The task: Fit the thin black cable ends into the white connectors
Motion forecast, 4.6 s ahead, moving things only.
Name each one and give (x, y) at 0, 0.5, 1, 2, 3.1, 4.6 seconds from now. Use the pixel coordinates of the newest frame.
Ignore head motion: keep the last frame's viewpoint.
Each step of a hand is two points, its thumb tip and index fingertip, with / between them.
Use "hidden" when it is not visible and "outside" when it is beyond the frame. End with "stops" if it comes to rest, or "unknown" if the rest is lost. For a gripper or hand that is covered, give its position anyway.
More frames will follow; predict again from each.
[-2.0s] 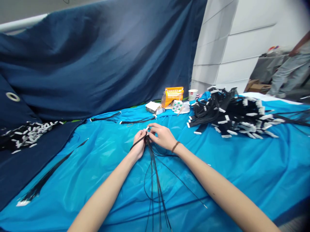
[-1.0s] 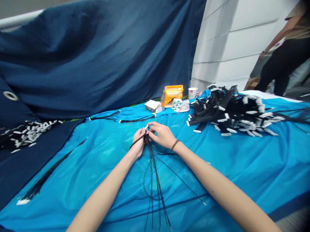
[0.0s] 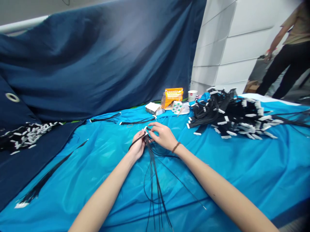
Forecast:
black cable bundle with white connectors: (147, 140) (147, 139) (146, 139) (146, 139) (148, 140) (139, 139)
left hand: (146, 129)/(147, 132) (146, 129)/(147, 131) (145, 129)/(146, 131) (145, 129)/(146, 131) (146, 130)/(148, 133) (136, 133)/(134, 130)
right hand: (150, 132)/(150, 135) (150, 131)/(149, 134) (150, 132)/(150, 135) (150, 131)/(150, 135) (151, 131)/(150, 134) (155, 131)/(156, 131)

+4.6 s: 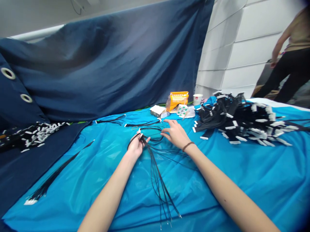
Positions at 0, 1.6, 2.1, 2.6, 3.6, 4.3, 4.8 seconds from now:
black cable bundle with white connectors: (144, 141) (150, 142) (148, 140) (146, 141) (151, 141) stops
left hand: (141, 135)/(139, 132) (147, 134)/(147, 133) (145, 134)/(144, 132) (145, 134)/(143, 132) (148, 130)/(150, 134) stops
right hand: (161, 134)/(162, 133) (152, 139)/(149, 139) (166, 121)/(165, 120) (171, 118)/(168, 118) (157, 133)/(157, 137) stops

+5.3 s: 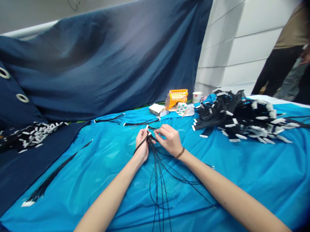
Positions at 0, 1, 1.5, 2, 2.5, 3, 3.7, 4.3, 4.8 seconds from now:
right hand: (155, 132)/(154, 135) (155, 133)/(154, 136) (155, 133)/(154, 135) (154, 136)/(150, 132) (150, 144)/(147, 142) (149, 144)/(150, 144) (159, 124)/(158, 124) (155, 129)/(157, 134) (154, 132)/(157, 137)

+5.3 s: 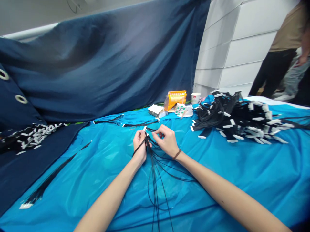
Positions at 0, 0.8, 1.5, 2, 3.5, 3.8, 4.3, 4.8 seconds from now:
black cable bundle with white connectors: (147, 141) (148, 141) (139, 139) (141, 140) (146, 141) (146, 141) (144, 140) (144, 140)
left hand: (145, 130)/(146, 134) (146, 130)/(147, 134) (134, 128)/(136, 133) (138, 130)/(138, 133) (144, 133)/(144, 134) (145, 133)/(144, 134) (142, 133)/(141, 134) (141, 133)/(141, 134)
right hand: (153, 133)/(156, 138) (153, 132)/(155, 137) (153, 143)/(156, 142) (155, 140)/(159, 140) (149, 140)/(146, 140) (149, 140)/(146, 139) (160, 122)/(158, 122) (171, 115)/(169, 115)

